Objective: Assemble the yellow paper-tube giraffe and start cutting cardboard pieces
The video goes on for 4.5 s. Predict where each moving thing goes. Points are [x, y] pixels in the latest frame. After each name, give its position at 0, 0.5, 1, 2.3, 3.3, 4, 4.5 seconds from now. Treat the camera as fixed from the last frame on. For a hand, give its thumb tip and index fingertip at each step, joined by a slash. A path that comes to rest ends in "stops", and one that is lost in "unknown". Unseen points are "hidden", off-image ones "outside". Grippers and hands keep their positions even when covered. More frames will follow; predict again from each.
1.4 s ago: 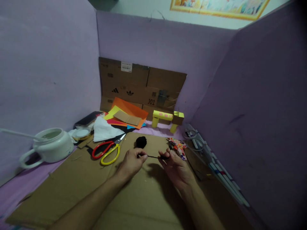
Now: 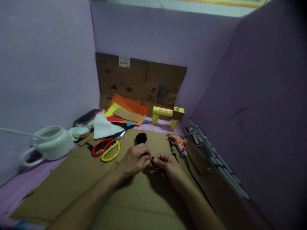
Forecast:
small black yarn bundle: [154, 163] [155, 165] [154, 165] [156, 164] [156, 163] [150, 157] [143, 151]
left hand: [149, 156]/[150, 160] [149, 156]/[151, 160] [150, 156]/[152, 161] [151, 156]/[156, 157] [153, 159]/[157, 159] [145, 152]/[145, 156] [138, 146]/[139, 149]

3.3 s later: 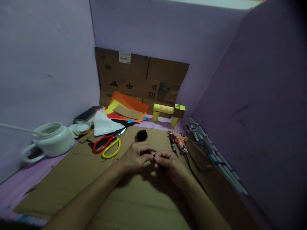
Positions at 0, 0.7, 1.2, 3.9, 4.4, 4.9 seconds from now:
small black yarn bundle: [156, 160] [150, 154] [144, 148] [169, 149] [168, 152] [169, 149]
red and yellow scissors: [114, 139] [114, 139] [114, 139] hidden [153, 163] [120, 146]
left hand: [154, 156]/[158, 156] [146, 149]/[146, 153] [138, 143]/[139, 146] unknown

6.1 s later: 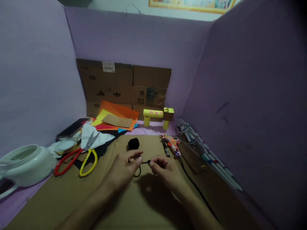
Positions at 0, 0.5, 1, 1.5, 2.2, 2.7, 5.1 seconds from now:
small black yarn bundle: [151, 164] [149, 172] [147, 173] [148, 173] [148, 174] [145, 174] hidden
left hand: [143, 158]/[145, 155] [145, 169]/[140, 176] [139, 174]/[140, 175] [138, 174]/[141, 177] [140, 174]/[139, 178] [138, 173]/[137, 174] unknown
right hand: [149, 163]/[150, 168] [148, 171]/[145, 172] [147, 171]/[144, 173] [143, 173]/[138, 176] [145, 174]/[142, 177] [144, 173]/[140, 174] unknown

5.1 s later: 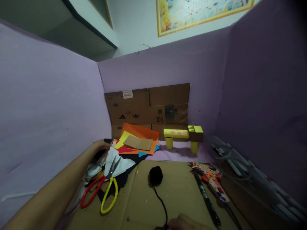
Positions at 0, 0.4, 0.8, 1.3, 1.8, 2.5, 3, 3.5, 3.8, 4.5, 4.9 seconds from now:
small black yarn bundle: hidden hidden [177, 229] [180, 218] outside outside [179, 211] [175, 228] [179, 213] [181, 217] [183, 216]
black smartphone: hidden [103, 180] [91, 207] outside outside outside outside outside outside hidden hidden

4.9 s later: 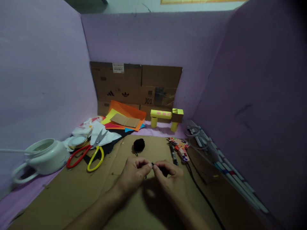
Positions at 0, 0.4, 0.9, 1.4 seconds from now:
small black yarn bundle: [156, 167] [156, 162] [161, 163] [158, 165]
left hand: [152, 165]/[151, 170] [157, 167]/[156, 176] [158, 174]/[160, 183] [151, 163]/[152, 158]
right hand: [155, 166]/[153, 169] [157, 161]/[156, 165] [160, 158]/[159, 160] [157, 160]/[158, 168]

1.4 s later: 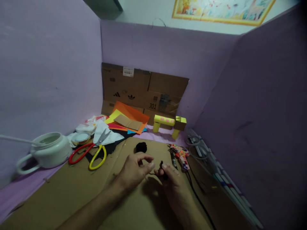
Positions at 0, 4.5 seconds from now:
small black yarn bundle: [163, 170] [164, 162]
right hand: [163, 165]/[162, 173] [171, 157]/[168, 153]

